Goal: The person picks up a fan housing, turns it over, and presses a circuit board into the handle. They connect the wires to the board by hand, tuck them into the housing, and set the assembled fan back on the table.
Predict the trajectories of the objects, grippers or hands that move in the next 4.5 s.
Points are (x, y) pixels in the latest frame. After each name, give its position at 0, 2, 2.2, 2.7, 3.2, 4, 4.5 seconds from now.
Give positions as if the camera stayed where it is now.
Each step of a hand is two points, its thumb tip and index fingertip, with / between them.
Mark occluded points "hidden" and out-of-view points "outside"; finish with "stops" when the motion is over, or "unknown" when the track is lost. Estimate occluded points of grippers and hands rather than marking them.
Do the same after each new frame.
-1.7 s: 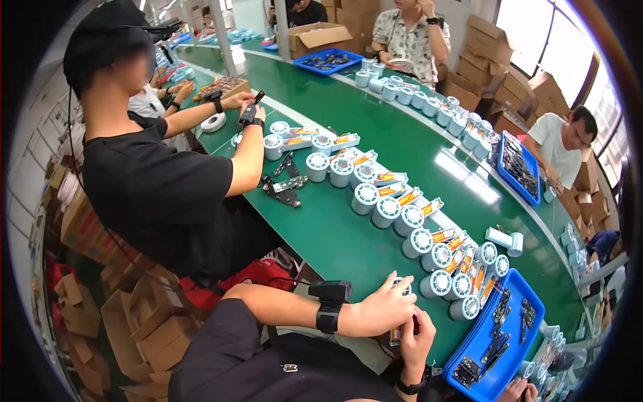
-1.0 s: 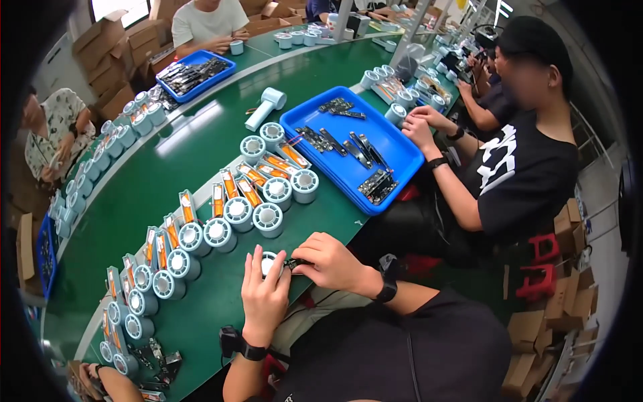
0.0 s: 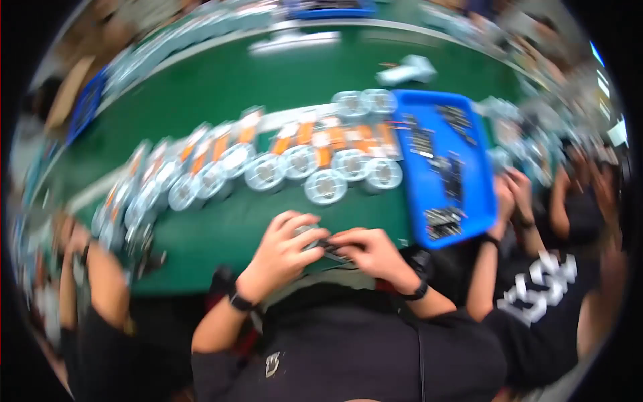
light blue handheld fan housing: (318, 241) (229, 74) (229, 74) (229, 74) (229, 74) (229, 74) hidden
light blue handheld fan housing: (409, 70) (409, 70) (409, 70) (436, 68) (451, 67) (207, 230) (223, 261)
narrow black circuit board: (338, 248) (248, 61) (248, 61) (248, 61) (248, 61) (248, 61) hidden
left hand: (310, 254)/(315, 251) (98, 146)/(94, 149) (157, 56)/(170, 64) unknown
right hand: (342, 250)/(331, 240) (334, 274)/(321, 247) (390, 204)/(385, 178) (407, 60)/(421, 56) (415, 63)/(423, 61) (271, 291)/(264, 277) (261, 268)/(241, 246)

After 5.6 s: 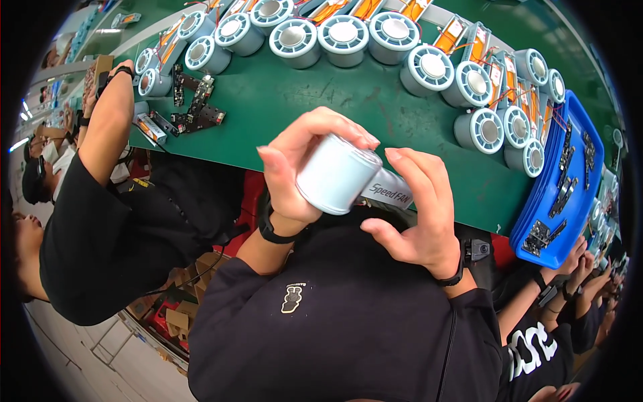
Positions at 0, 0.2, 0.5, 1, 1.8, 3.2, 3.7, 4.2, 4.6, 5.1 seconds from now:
light blue handheld fan housing: (348, 177) (364, 193) (367, 218) (406, 226) (431, 220) (418, 249) (371, 231) (407, 199) (424, 165) (426, 163)
narrow black circuit board: hidden hidden hidden hidden hidden hidden hidden (577, 207) (577, 207) (568, 182)
left hand: (233, 155)/(350, 133) (265, 194)/(376, 154) (271, 256)/(383, 183) (380, 293)/(436, 176) (417, 260)/(454, 175) (417, 282)/(448, 230) (359, 251)/(404, 220) (404, 214)/(422, 163) (393, 166)/(416, 120) (408, 150)/(448, 115)
right hand: (365, 210)/(391, 152) (362, 232)/(395, 158) (368, 243)/(394, 174) (433, 234)/(398, 216) (467, 190)/(407, 224) (380, 289)/(406, 186) (327, 244)/(364, 172) (376, 226)/(399, 189) (436, 213)/(456, 187) (544, 193)/(552, 192)

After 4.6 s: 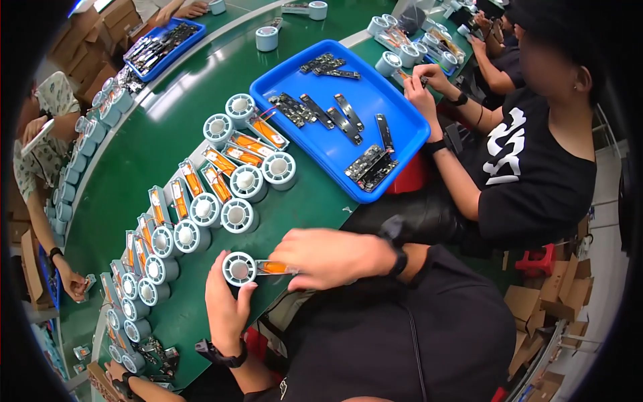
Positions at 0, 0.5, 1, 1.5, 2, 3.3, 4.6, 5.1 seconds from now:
narrow black circuit board: (349, 112) (339, 105) (301, 235) (221, 324) (230, 303) (235, 290) (242, 289) (248, 284)
left hand: (252, 284)/(228, 253) (244, 269)/(226, 235) (234, 280)/(214, 258) (265, 325)/(235, 314) (259, 298)/(245, 294) (259, 289)/(247, 270) (258, 283)/(250, 268) (258, 290)/(255, 276)
right hand: (291, 274)/(277, 252) (348, 134)/(352, 122) (327, 233)/(321, 219) (289, 292)/(272, 293) (278, 266)/(268, 268) (262, 273)/(251, 271) (266, 275)/(259, 270) (255, 277)/(252, 261)

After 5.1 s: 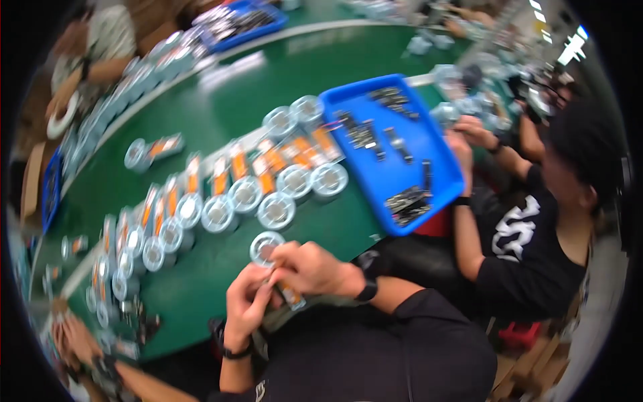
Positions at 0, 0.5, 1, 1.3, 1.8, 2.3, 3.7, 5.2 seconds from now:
narrow black circuit board: (269, 279) (252, 268) (245, 284) (270, 271) (269, 270) (263, 276) (265, 279) (273, 273)
left hand: (268, 287)/(271, 274) (249, 273)/(247, 262) (253, 282)/(249, 268) (272, 279)/(262, 262) (273, 275)/(264, 259) (266, 277)/(258, 266) (266, 279)/(258, 268) (268, 288)/(264, 267)
right hand: (270, 274)/(274, 258) (273, 269)/(271, 259) (267, 268)/(264, 266) (283, 260)/(270, 260) (275, 261)/(268, 260) (272, 275)/(264, 267) (271, 285)/(266, 275) (285, 272)/(281, 269)

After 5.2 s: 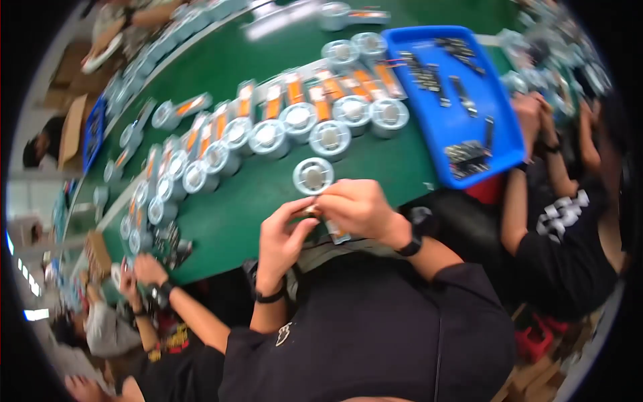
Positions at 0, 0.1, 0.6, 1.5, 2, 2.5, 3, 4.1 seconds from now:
narrow black circuit board: (311, 211) (311, 215) (310, 215) (308, 223) (344, 212) (351, 184) (342, 189) (339, 194)
left hand: (304, 226)/(302, 204) (311, 222)/(307, 201) (313, 225)/(307, 204) (305, 225)/(304, 211) (316, 213)/(321, 196) (334, 202)/(330, 196) (322, 198)/(323, 193) (315, 204)/(320, 199)
right hand: (324, 210)/(320, 205) (322, 214)/(317, 209) (322, 213)/(319, 208) (316, 221)/(322, 212) (340, 226)/(341, 216) (349, 191)/(348, 185) (342, 198)/(335, 188) (335, 201)/(334, 184)

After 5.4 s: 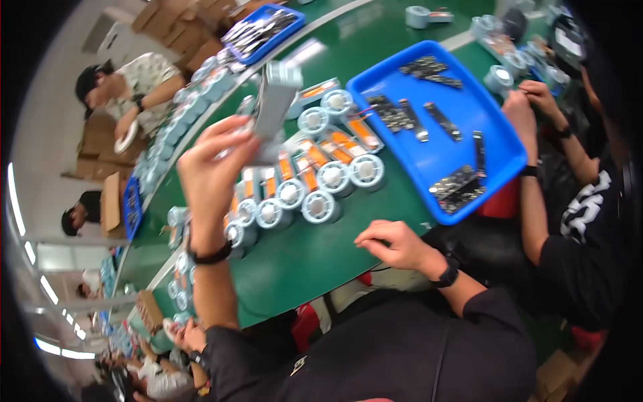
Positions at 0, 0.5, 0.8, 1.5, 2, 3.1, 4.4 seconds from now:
light blue handheld fan housing: (265, 119) (310, 153) (305, 189) (253, 257) (272, 278) (316, 259) (330, 213)
narrow black circuit board: hidden hidden hidden hidden hidden (289, 298) (362, 222)
left hand: (246, 149)/(247, 139) (284, 163)/(304, 145) (277, 202)/(303, 175) (238, 240)/(242, 244) (245, 256)/(245, 263) (275, 213)/(267, 175) (312, 192)/(312, 188)
right hand: (363, 248)/(356, 245) (361, 237)/(342, 214) (356, 240)/(338, 234) (335, 284)/(314, 274) (341, 310)/(324, 277) (364, 281)/(353, 230) (350, 242)/(350, 212)

